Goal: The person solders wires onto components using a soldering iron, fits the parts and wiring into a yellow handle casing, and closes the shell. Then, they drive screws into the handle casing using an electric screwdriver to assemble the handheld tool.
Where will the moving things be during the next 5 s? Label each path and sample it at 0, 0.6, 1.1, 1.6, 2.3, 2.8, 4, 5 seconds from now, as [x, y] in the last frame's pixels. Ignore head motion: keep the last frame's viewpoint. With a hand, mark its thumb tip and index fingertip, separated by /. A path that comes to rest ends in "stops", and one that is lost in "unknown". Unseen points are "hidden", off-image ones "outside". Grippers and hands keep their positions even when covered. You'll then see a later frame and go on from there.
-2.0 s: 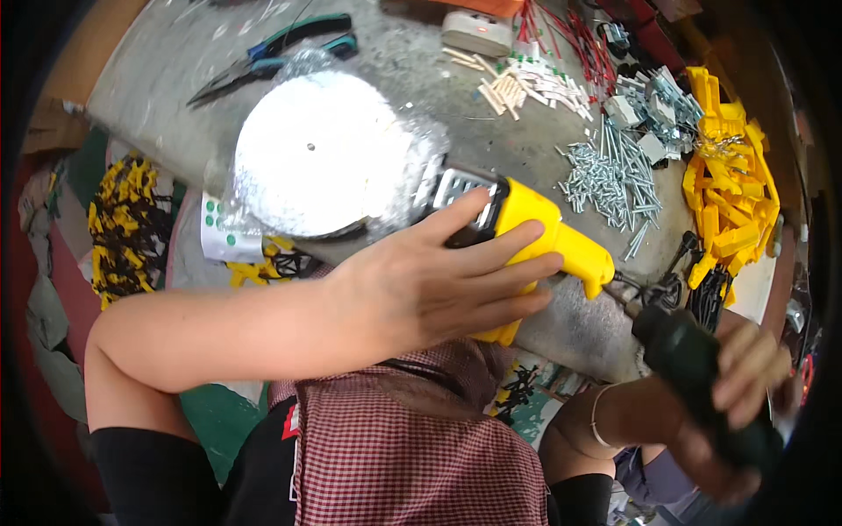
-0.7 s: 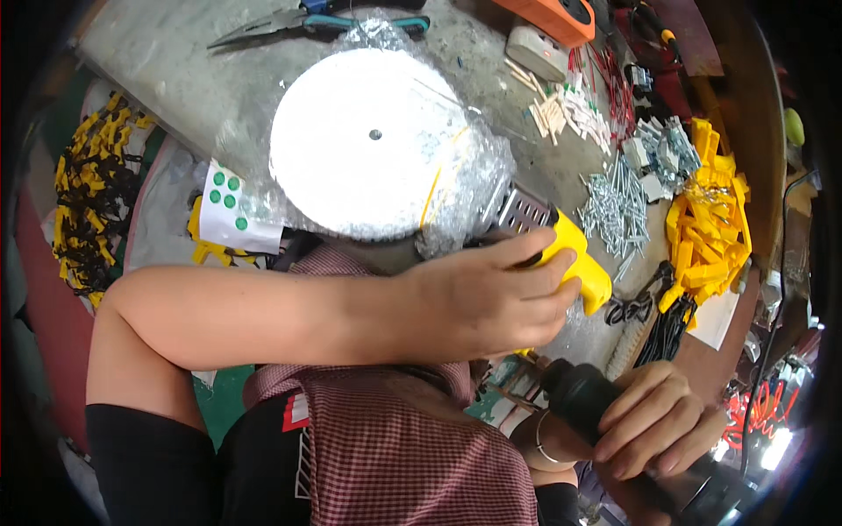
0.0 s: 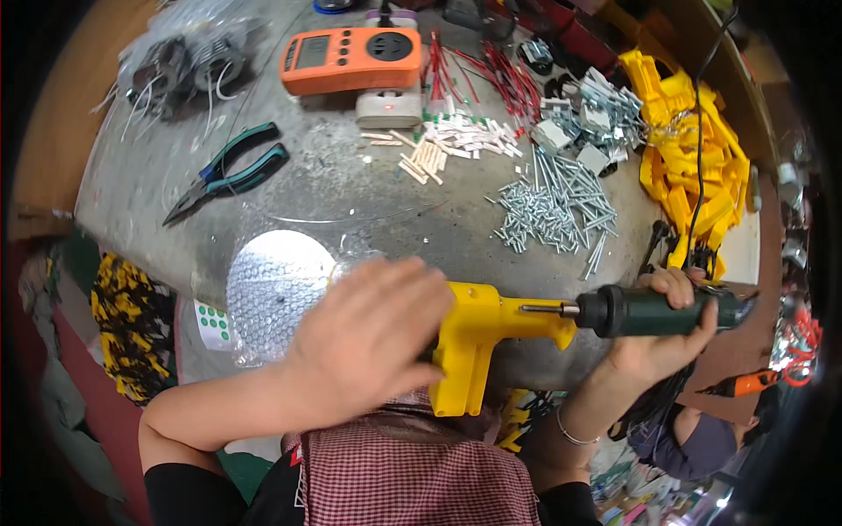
yellow-handled heating tool with round bubble-wrapped plate: [428, 322] [418, 322] [421, 324] [409, 321] [421, 318] [412, 321] [414, 322] [422, 316]
dark green electric screwdriver: [645, 312] [618, 302] [608, 292] [620, 327] [599, 333] [594, 335] [615, 284] [289, 262]
left hand: [436, 384]/[444, 301] [414, 368]/[417, 289] [427, 373]/[422, 297] [412, 362]/[417, 282] [420, 366]/[433, 272] [416, 367]/[432, 275] [414, 374]/[420, 288] [486, 328]/[453, 294]
right hand: [715, 305]/[702, 272] [674, 308]/[659, 286] [677, 300]/[658, 285] [683, 340]/[669, 314] [660, 342]/[648, 322] [662, 347]/[649, 326] [682, 301]/[661, 280] [702, 377]/[658, 251]

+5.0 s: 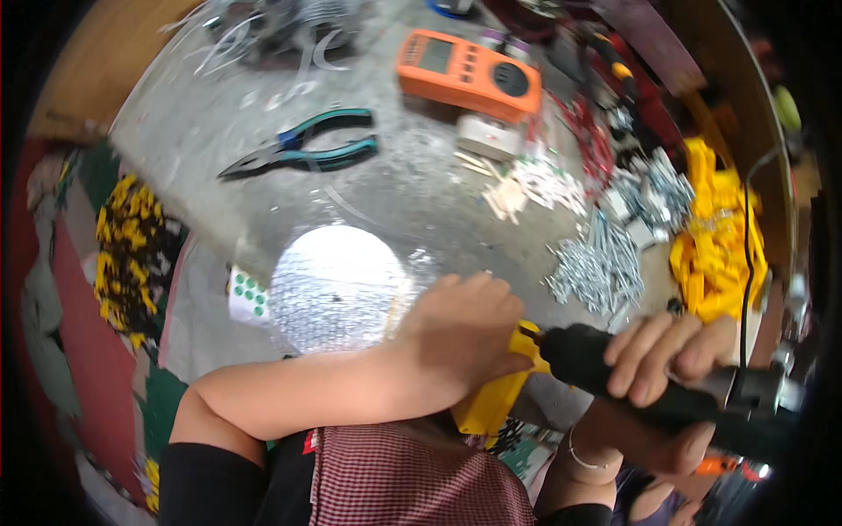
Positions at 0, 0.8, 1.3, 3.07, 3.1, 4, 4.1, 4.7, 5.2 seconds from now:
yellow-handled heating tool with round bubble-wrapped plate: [467, 339] [467, 327] [481, 344] [471, 329] [467, 325] [395, 304] [392, 297] [426, 298] [295, 266]
dark green electric screwdriver: [638, 381] [706, 429] [691, 337] [675, 362] [675, 362] [692, 346] [682, 347] stops
left hand: [519, 365]/[501, 326] [521, 362]/[513, 314] [265, 305]/[253, 293] [335, 333]/[395, 291] [328, 321]/[394, 281] [261, 268]/[249, 232] [285, 249]/[270, 216] [462, 341]/[516, 273] [433, 279]/[456, 211]
right hand: [704, 444]/[695, 353] [760, 415]/[766, 363] [679, 356]/[695, 346] [517, 385]/[519, 384] [505, 384]/[509, 382] [671, 368]/[694, 361] [676, 342]/[683, 339] [757, 301]/[761, 289] [547, 82]/[554, 69]

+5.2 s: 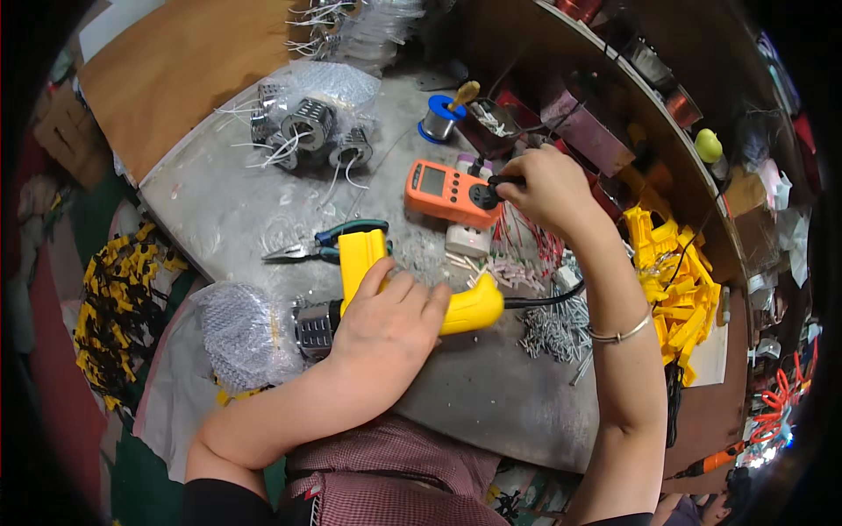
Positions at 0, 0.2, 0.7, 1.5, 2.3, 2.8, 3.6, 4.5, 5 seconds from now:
yellow-handled heating tool with round bubble-wrapped plate: [335, 326] [338, 319] [332, 323] [200, 372] [211, 347] hidden hidden hidden hidden
bubble-wrapped heating plate with metal neck and white wires: hidden hidden hidden hidden [328, 108] [317, 101] [400, 317] [427, 329] [482, 387]
black plastic ring: hidden hidden hidden hidden hidden hidden [592, 302] [533, 401] [548, 403]
left hand: [432, 339]/[447, 287] [436, 336]/[453, 289] [480, 335]/[497, 284] [241, 392]/[252, 375] [175, 287]/[175, 282] [288, 108]/[317, 88] [412, 379]/[479, 317] [450, 385]/[524, 337] [494, 437]/[537, 384]
right hand: [501, 191]/[506, 180] [489, 193]/[498, 182] [496, 189]/[507, 183] [430, 385]/[434, 349] [518, 438]/[524, 418] [527, 453]/[530, 432] [596, 316]/[602, 307] [548, 403]/[532, 404] [553, 413]/[551, 410]

